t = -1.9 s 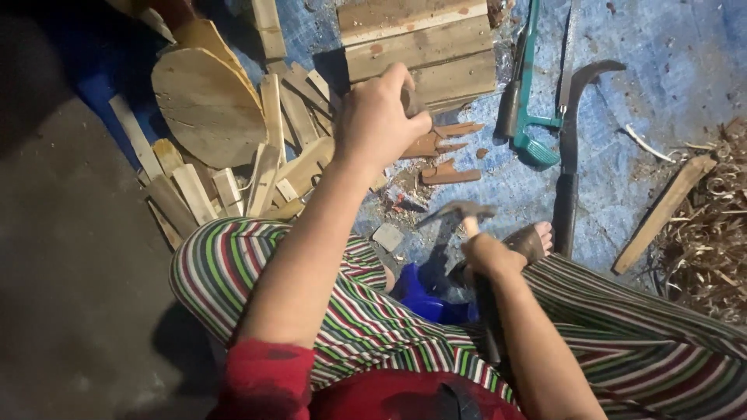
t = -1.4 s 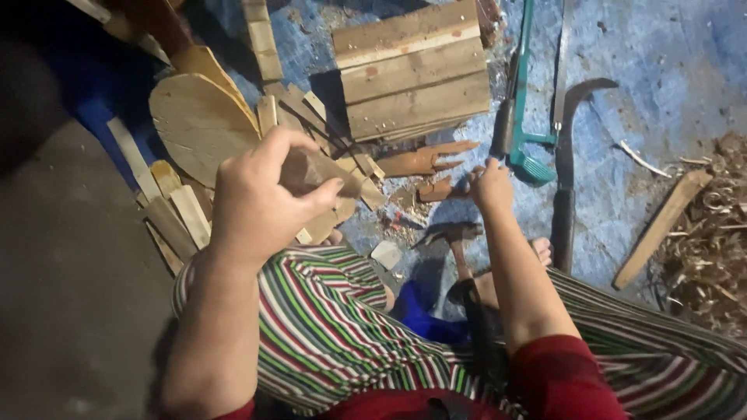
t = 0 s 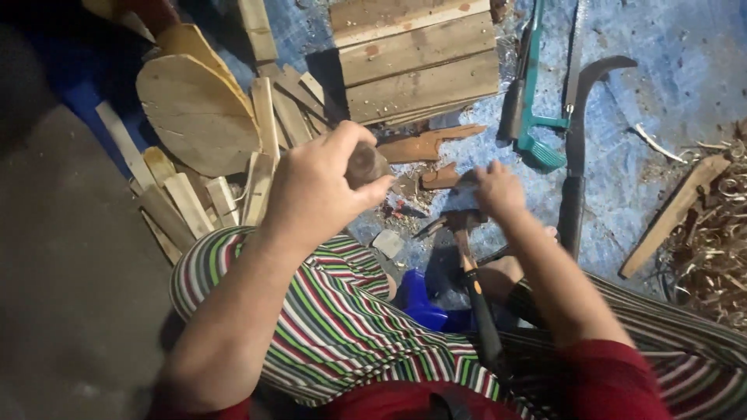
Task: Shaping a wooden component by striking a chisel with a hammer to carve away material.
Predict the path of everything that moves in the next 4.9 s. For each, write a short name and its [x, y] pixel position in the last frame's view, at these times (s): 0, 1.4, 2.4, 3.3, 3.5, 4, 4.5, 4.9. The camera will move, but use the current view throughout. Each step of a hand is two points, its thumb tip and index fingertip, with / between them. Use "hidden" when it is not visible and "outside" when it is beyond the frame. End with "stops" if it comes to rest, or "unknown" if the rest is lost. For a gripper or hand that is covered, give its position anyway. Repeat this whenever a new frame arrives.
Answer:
wooden-handled chisel: [365, 167] [443, 161] [434, 149] [457, 164] [452, 162] [451, 168] [462, 168] [448, 157]
claw hammer: [472, 278] [472, 278] [487, 265] [700, 392] [536, 289] [509, 287] [536, 290] [550, 268]
small notched reddish wood piece: [444, 177] [501, 186] stops
left hand: [379, 176]/[367, 145] [455, 174]/[442, 154] [449, 160]/[428, 142] [467, 175]/[456, 159] [468, 175]/[462, 161] [461, 172]/[458, 160] [469, 180]/[462, 163] [464, 175]/[449, 165]
right hand: [484, 187]/[483, 174] [486, 205]/[494, 188] [460, 245]/[470, 237] [544, 275]/[544, 228] [476, 234]/[488, 217] [472, 238]/[487, 210] [493, 246]/[499, 231] [507, 215]/[500, 217]

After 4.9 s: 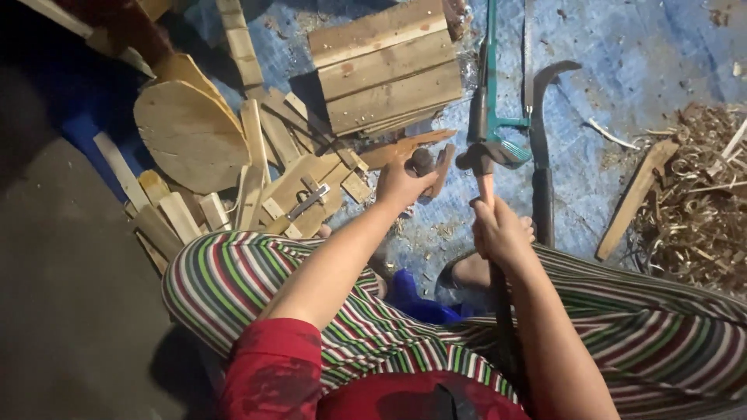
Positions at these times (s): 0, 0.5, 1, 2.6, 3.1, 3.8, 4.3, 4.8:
wooden-handled chisel: [420, 163] [407, 160] [424, 173] [443, 180] [444, 175] [441, 173] [412, 117] [402, 118]
claw hammer: [491, 228] [466, 235] [479, 235] [486, 244] [484, 239] [484, 235] [470, 264] [450, 267]
small notched reddish wood piece: [441, 170] [441, 170] [441, 170] hidden hidden hidden [476, 142] [516, 153]
left hand: [435, 178]/[422, 170] [426, 171]/[413, 170] [435, 187]/[435, 166] [449, 185]/[454, 170] [451, 190]/[455, 173] [447, 186]/[448, 171] [436, 118]/[420, 117] [377, 96]/[388, 91]
right hand: [475, 207]/[471, 212] [453, 204]/[452, 215] [470, 197]/[464, 205] [470, 221]/[475, 233] [466, 231]/[474, 214] [469, 227]/[471, 239] [454, 243]/[462, 246] [519, 176]/[488, 156]

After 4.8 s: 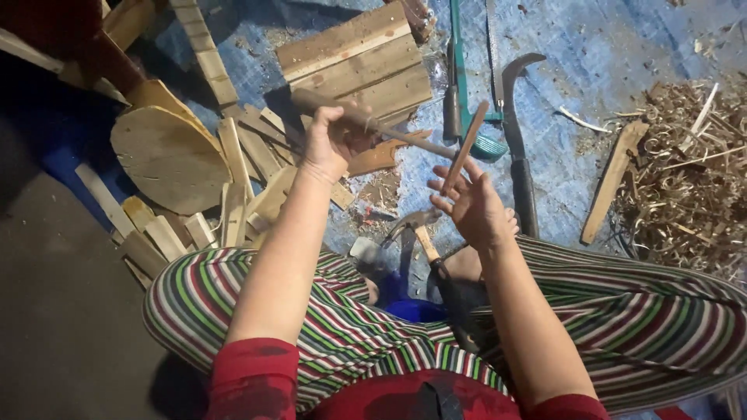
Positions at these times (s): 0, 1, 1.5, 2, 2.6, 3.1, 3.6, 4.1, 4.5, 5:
wooden-handled chisel: [368, 123] [262, 110] [182, 137] [132, 164] [115, 168] [120, 158] [140, 140] [153, 136] [160, 136] [294, 116]
small notched reddish wood piece: [465, 149] [516, 155] hidden hidden hidden hidden hidden hidden hidden hidden
long notched reddish wood piece: [381, 154] [381, 154] [381, 154] [381, 154] [381, 154] [381, 154] [381, 154] [375, 160] [397, 178] [408, 184]
small gray square pad: [364, 250] [364, 250] [364, 250] [331, 247] [360, 195] [459, 160] [460, 117] stops
left hand: [340, 104]/[352, 98] [242, 68]/[248, 72] [150, 88]/[163, 85] [103, 129]/[117, 115] [103, 140]/[113, 122] [117, 137]/[121, 122] [145, 127]/[149, 110] [164, 122]/[166, 107] [172, 121]/[173, 104] [321, 118]/[318, 116]
right hand: [486, 171]/[457, 153] [506, 171]/[507, 156] [455, 180]/[449, 172] [354, 260]/[351, 250] [388, 194]/[388, 188] [476, 165]/[479, 157] [465, 131]/[475, 120] [393, 154]/[392, 140] [415, 190]/[422, 182] [424, 254]/[431, 243]

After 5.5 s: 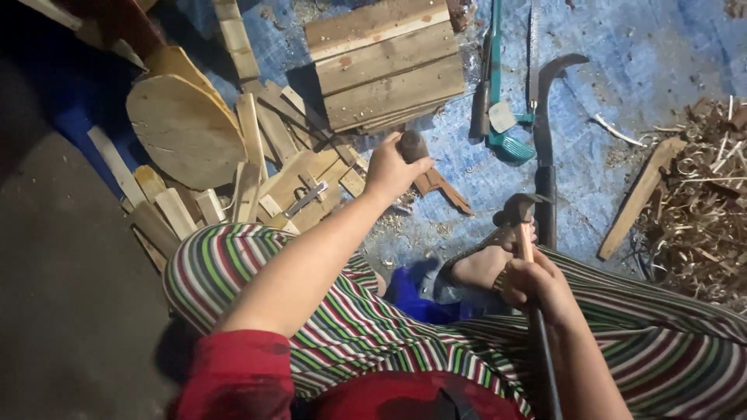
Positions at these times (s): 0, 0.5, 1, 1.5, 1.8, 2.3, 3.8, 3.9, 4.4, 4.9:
wooden-handled chisel: [412, 149] [421, 153] [424, 152] [428, 158] [423, 158] [438, 167] [462, 188] [465, 189] [463, 183] [469, 190]
claw hammer: [531, 286] [522, 292] [515, 289] [514, 289] [513, 291] [519, 287] [542, 280] [563, 280] [507, 267] [587, 327]
left hand: [429, 165]/[416, 151] [433, 167]/[423, 145] [436, 165]/[426, 145] [440, 171]/[429, 149] [436, 171]/[422, 150] [444, 179]/[448, 158] [463, 202]/[477, 179] [465, 204]/[479, 181] [472, 202]/[483, 177] [469, 204]/[480, 183]
right hand: [513, 260]/[510, 248] [502, 262]/[502, 251] [497, 263]/[495, 253] [494, 263]/[493, 255] [490, 264]/[490, 254] [498, 261]/[495, 251] [531, 253]/[516, 245] [553, 266]/[531, 245] [493, 255]/[476, 257] [526, 289]/[513, 264]

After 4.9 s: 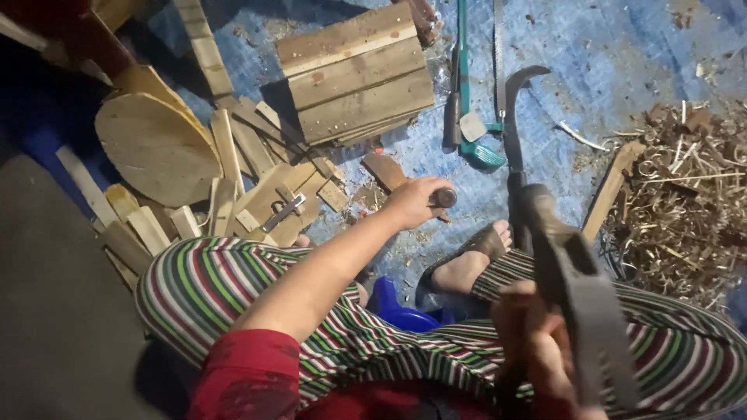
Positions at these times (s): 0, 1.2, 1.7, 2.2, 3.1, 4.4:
wooden-handled chisel: [442, 198] [414, 171] [415, 183] [360, 186] [393, 163] [414, 170]
claw hammer: [554, 327] [499, 272] [446, 239] [446, 245] [462, 250] [500, 214]
left hand: [443, 212]/[453, 191] [431, 182]/[410, 175] [423, 189]/[411, 177] [347, 180]/[334, 183] [399, 174]/[397, 154] [427, 182]/[415, 165]
right hand: [498, 293]/[485, 269] [483, 259]/[472, 255] [431, 213]/[435, 220] [431, 213]/[437, 220] [451, 212]/[443, 220] [464, 215]/[472, 193]

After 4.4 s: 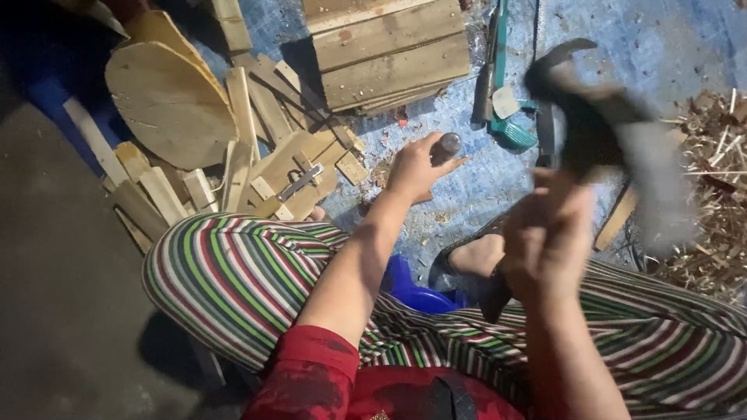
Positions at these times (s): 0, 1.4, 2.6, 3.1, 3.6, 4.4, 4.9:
wooden-handled chisel: [446, 148] [436, 148] [413, 142] [422, 146] [430, 149] [431, 152] [435, 156]
claw hammer: [558, 204] [476, 229] [478, 225] [480, 224] [481, 225] [487, 212] [477, 220]
left hand: [458, 162]/[447, 143] [453, 164]/[439, 149] [420, 154]/[425, 138] [432, 160]/[430, 139] [439, 164]/[437, 147] [444, 166]/[437, 146] [454, 166]/[446, 156]
right hand: [516, 203]/[527, 179] [461, 199]/[469, 200] [466, 197]/[469, 201] [467, 197]/[472, 201] [467, 197]/[472, 201] [474, 180]/[480, 178] [461, 211]/[469, 200]

